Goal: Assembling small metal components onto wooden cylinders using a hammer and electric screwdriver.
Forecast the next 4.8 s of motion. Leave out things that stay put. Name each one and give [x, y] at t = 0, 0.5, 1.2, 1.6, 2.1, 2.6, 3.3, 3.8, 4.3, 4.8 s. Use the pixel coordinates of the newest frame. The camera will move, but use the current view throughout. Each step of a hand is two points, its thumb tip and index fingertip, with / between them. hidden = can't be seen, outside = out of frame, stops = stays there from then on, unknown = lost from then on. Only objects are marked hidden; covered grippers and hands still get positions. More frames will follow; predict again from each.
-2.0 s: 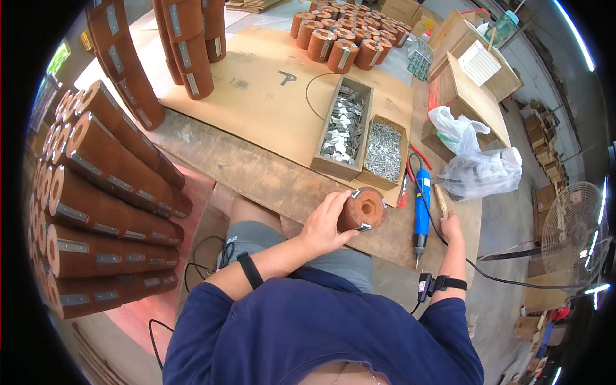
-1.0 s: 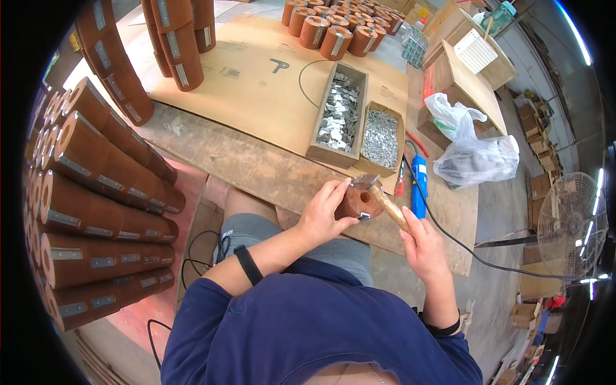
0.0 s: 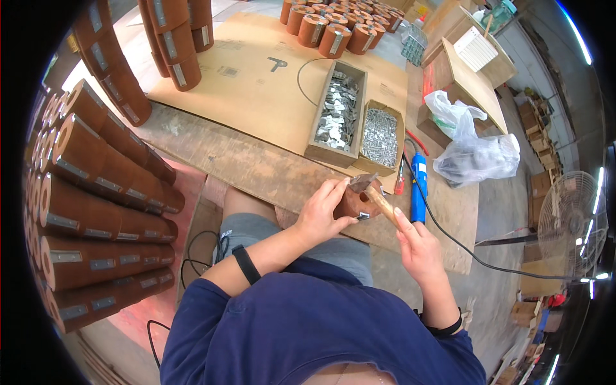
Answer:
brown wooden cylinder with metal strips: [362, 199] [362, 199] [361, 201] [364, 197] [371, 198] [373, 197] [369, 198] [368, 189] [383, 189] [383, 189]
wooden-handled hammer: [383, 204] [390, 201] [384, 205] [444, 178] [442, 182] [434, 184] [440, 197] stops
right hand: [400, 235]/[397, 211] [404, 233]/[403, 207] [400, 233]/[400, 208] [445, 205]/[453, 185] [443, 197]/[446, 192] [440, 195]/[446, 188] [405, 204]/[428, 190] [405, 192]/[424, 187] stops

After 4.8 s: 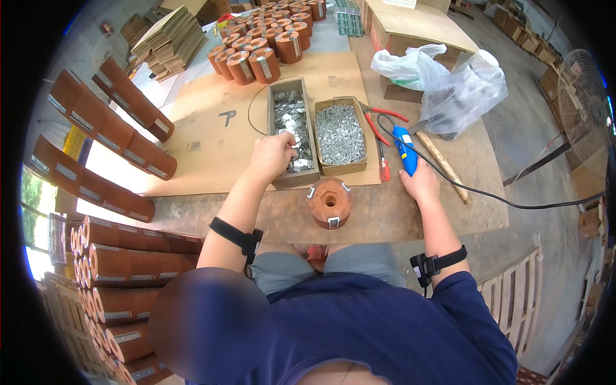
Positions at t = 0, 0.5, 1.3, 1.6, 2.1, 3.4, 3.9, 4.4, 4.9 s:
small metal plate: [293, 146] [295, 148] [334, 217] hidden hidden [333, 219] stops
left hand: [293, 153]/[291, 148] [291, 152]/[292, 147] [334, 212]/[337, 209] [331, 207]/[333, 202] [317, 236]/[337, 211] [332, 212]/[334, 204] [334, 228]/[329, 212] stops

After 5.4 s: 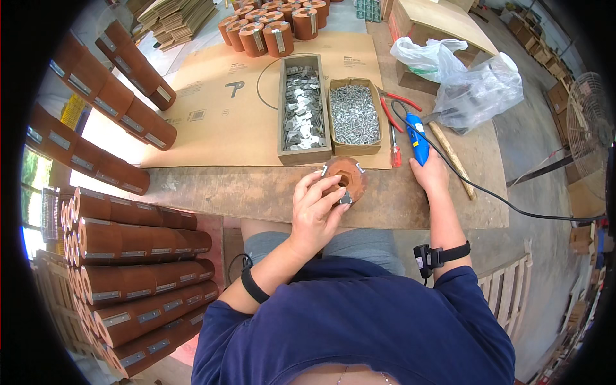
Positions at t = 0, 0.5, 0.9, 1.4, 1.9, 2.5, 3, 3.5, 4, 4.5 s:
blue electric screwdriver: [421, 149] [420, 150] [421, 150] [419, 151] [420, 150] [475, 161] [481, 188] [481, 189] [473, 157] [440, 122]
small screw: hidden hidden hidden hidden [350, 118] [346, 206] [343, 214] [347, 214] [345, 206] hidden
right hand: [413, 161]/[430, 150] [413, 161]/[430, 149] [414, 161]/[431, 149] [411, 160]/[428, 151] [412, 160]/[429, 149] [463, 156]/[470, 111] [465, 191]/[495, 125] [459, 194]/[493, 124] [408, 168]/[452, 94] [362, 156]/[399, 91]

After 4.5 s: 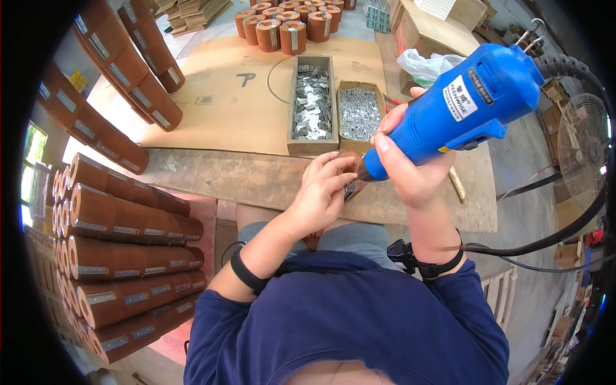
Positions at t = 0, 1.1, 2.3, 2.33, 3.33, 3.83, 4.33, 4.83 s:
blue electric screwdriver: [447, 116] [422, 107] [404, 102] [404, 102] [428, 178] stops
small metal plate: [350, 189] [348, 188] [348, 188] [348, 187] [347, 186] [338, 173] [330, 162] [336, 155]
left hand: [338, 190]/[354, 176] [352, 200]/[349, 173] [351, 198]/[345, 180] [351, 198]/[345, 181] [349, 199]/[347, 175] [327, 193]/[335, 169] [344, 199]/[339, 178] [331, 134]/[324, 118]
right hand: [379, 139]/[415, 88] [361, 140]/[384, 97] [356, 140]/[373, 95] [355, 140]/[373, 95] [424, 168]/[429, 166] [420, 173]/[423, 170] stops

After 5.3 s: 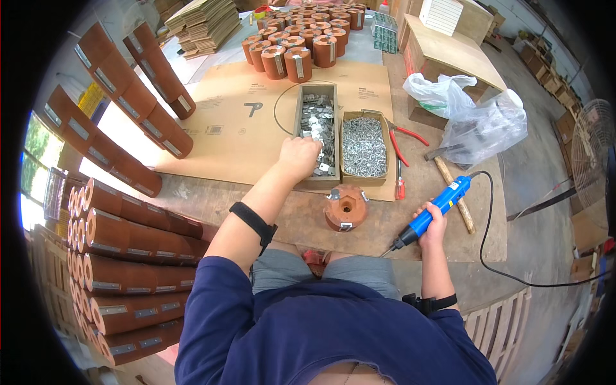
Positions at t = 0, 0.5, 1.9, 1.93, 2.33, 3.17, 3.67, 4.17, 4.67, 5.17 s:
small metal plate: hidden [335, 177] [344, 220] stops
left hand: [312, 161]/[312, 156] [328, 183]/[334, 175] [340, 224]/[342, 213] [340, 224]/[342, 214] [341, 222]/[346, 214] [343, 232]/[345, 211] [344, 231]/[346, 213] [348, 231]/[347, 209] [347, 230]/[344, 211] [350, 231]/[347, 215]

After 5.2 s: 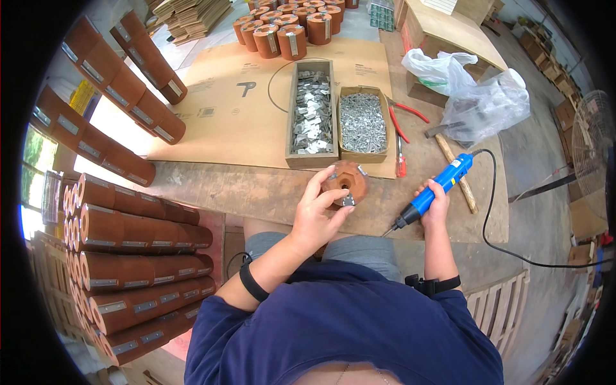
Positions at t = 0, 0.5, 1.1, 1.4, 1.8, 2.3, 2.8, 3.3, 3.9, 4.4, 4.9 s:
blue electric screwdriver: [434, 191] [435, 190] [434, 190] [433, 189] [433, 189] [433, 188] [466, 168] [476, 199] [482, 207] [458, 149] [434, 129]
small screw: hidden hidden hidden hidden hidden [355, 123] [333, 217] [341, 226] [352, 231] [350, 202] hidden
left hand: [350, 209]/[348, 193] [350, 209]/[348, 192] [365, 132]/[357, 107] [357, 142]/[359, 133] [357, 138]/[356, 134] [363, 129]/[357, 126] [325, 218]/[328, 209] [334, 230]/[335, 222] [346, 232]/[350, 232] [343, 204]/[351, 195] [339, 202]/[350, 189]
right hand: [430, 181]/[433, 178] [430, 181]/[433, 177] [430, 181]/[433, 178] [428, 181]/[432, 177] [429, 181]/[433, 177] [428, 180]/[432, 176] [463, 162]/[467, 130] [481, 203]/[489, 141] [470, 219]/[496, 141] [392, 161]/[433, 109] [366, 155]/[404, 102]

